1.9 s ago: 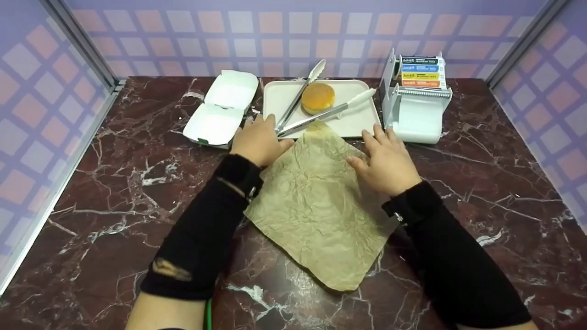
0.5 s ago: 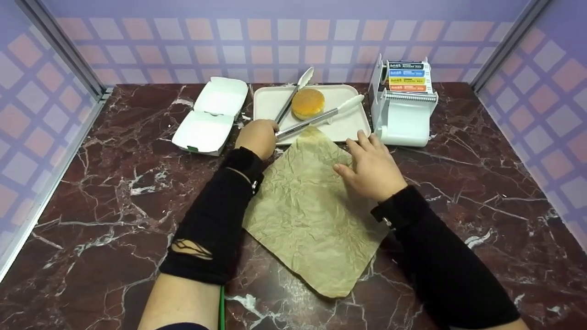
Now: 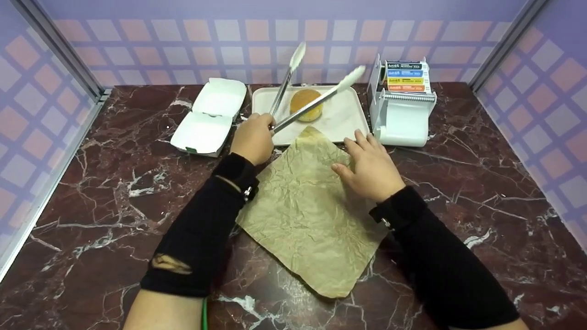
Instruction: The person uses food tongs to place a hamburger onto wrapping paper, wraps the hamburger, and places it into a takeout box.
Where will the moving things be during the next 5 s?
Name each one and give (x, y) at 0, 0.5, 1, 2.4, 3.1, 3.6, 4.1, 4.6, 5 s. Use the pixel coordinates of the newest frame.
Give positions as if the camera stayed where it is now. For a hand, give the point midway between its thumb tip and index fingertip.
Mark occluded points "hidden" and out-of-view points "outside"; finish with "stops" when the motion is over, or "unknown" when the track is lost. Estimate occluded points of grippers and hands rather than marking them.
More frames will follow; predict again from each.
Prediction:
metal food tongs with white tips: (299, 97) (352, 94) (355, 104) (344, 126) (340, 124) (360, 136) (365, 170) (366, 177) (362, 157)
hamburger: (306, 105) (306, 105) (306, 105) (306, 105) (304, 102) (307, 114) (308, 168) (309, 178) (310, 181)
brown wrapping paper: (314, 211) (314, 211) (314, 211) (314, 211) (314, 211) (319, 193) (313, 190) stops
left hand: (272, 128) (316, 154) (328, 172) (284, 196) (285, 194) (283, 189) (277, 184) stops
right hand: (337, 148) (330, 135) (332, 140) (358, 144) (359, 136) (389, 146) (398, 167) (401, 173) (394, 160)

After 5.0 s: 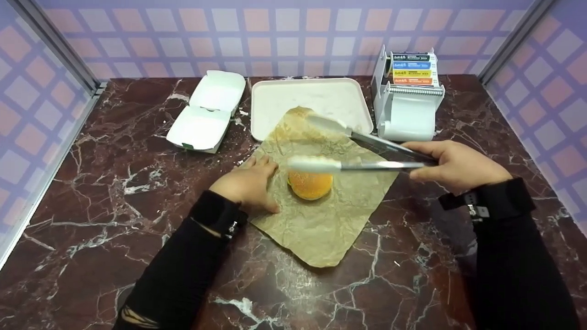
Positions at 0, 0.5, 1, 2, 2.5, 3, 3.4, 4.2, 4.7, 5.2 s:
metal food tongs with white tips: (365, 154) (370, 102) (351, 108) (343, 112) stops
brown wrapping paper: (314, 189) (314, 189) (314, 189) (314, 189) (314, 189) (314, 189) (314, 189) (326, 219) stops
right hand: (399, 157) (386, 132) (359, 137) (353, 141) (360, 141) (370, 143) (376, 128) (343, 145) stops

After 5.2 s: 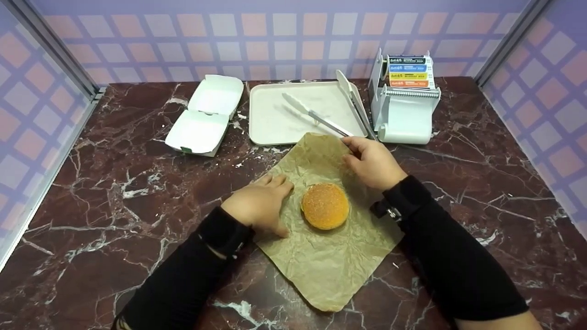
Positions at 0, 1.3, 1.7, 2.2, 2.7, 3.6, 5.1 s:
brown wrapping paper: (324, 222) (324, 220) (321, 218) (318, 219) (318, 214) stops
left hand: (289, 204) (290, 205) (288, 203) (288, 202) (283, 206) (276, 209) (318, 192)
right hand: (338, 145) (329, 151) (324, 153) (320, 164) (321, 177) (322, 188) (328, 189)

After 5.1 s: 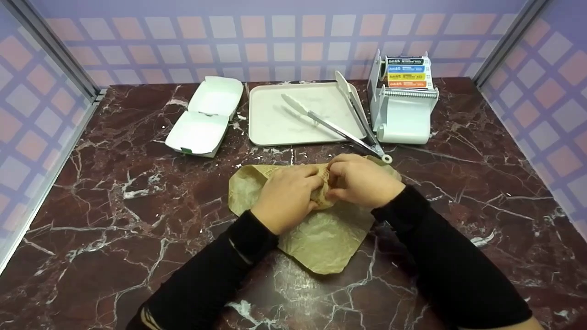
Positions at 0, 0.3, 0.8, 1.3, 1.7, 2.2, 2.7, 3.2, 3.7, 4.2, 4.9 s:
brown wrapping paper: (317, 211) (318, 211) (305, 194) (304, 196) (306, 191) (308, 194) (308, 193) (309, 193) (310, 192) (308, 191) (306, 190)
left hand: (317, 192) (313, 194) (297, 181) (297, 180) (303, 183) (303, 181) (303, 183) (300, 193) (298, 185) (299, 175) (299, 166)
right hand: (327, 189) (325, 187) (318, 224) (320, 234) (321, 223) (320, 201) (322, 187) (321, 183) (319, 174) stops

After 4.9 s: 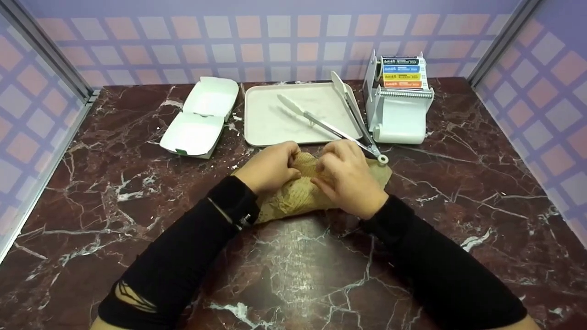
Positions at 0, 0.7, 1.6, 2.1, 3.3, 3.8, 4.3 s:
brown wrapping paper: (302, 191) (302, 192) (294, 191) (289, 192) (291, 192) (294, 191) (296, 193)
left hand: (295, 167) (292, 179) (282, 186) (255, 188) (237, 172) (261, 161) (279, 156)
right hand: (312, 173) (303, 181) (293, 186) (295, 189) unknown

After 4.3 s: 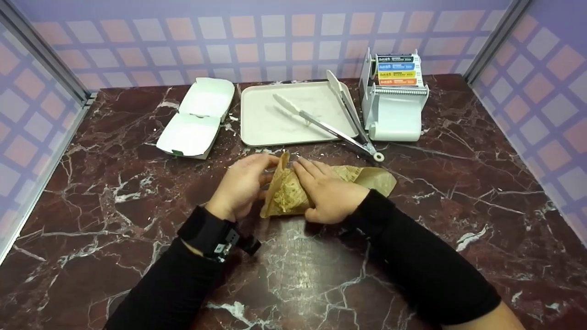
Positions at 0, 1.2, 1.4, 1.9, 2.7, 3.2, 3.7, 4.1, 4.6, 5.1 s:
brown wrapping paper: (292, 192) (310, 187) (311, 187) (312, 188) (317, 192) (318, 193) (320, 192) (323, 191) stops
left hand: (274, 155) (290, 167) (291, 168) (301, 173) (306, 180) (305, 185) (302, 187) stops
right hand: (297, 184) (289, 191) (290, 191) (294, 189) (312, 166) (313, 168) (321, 161) (339, 168) (358, 168) (348, 162)

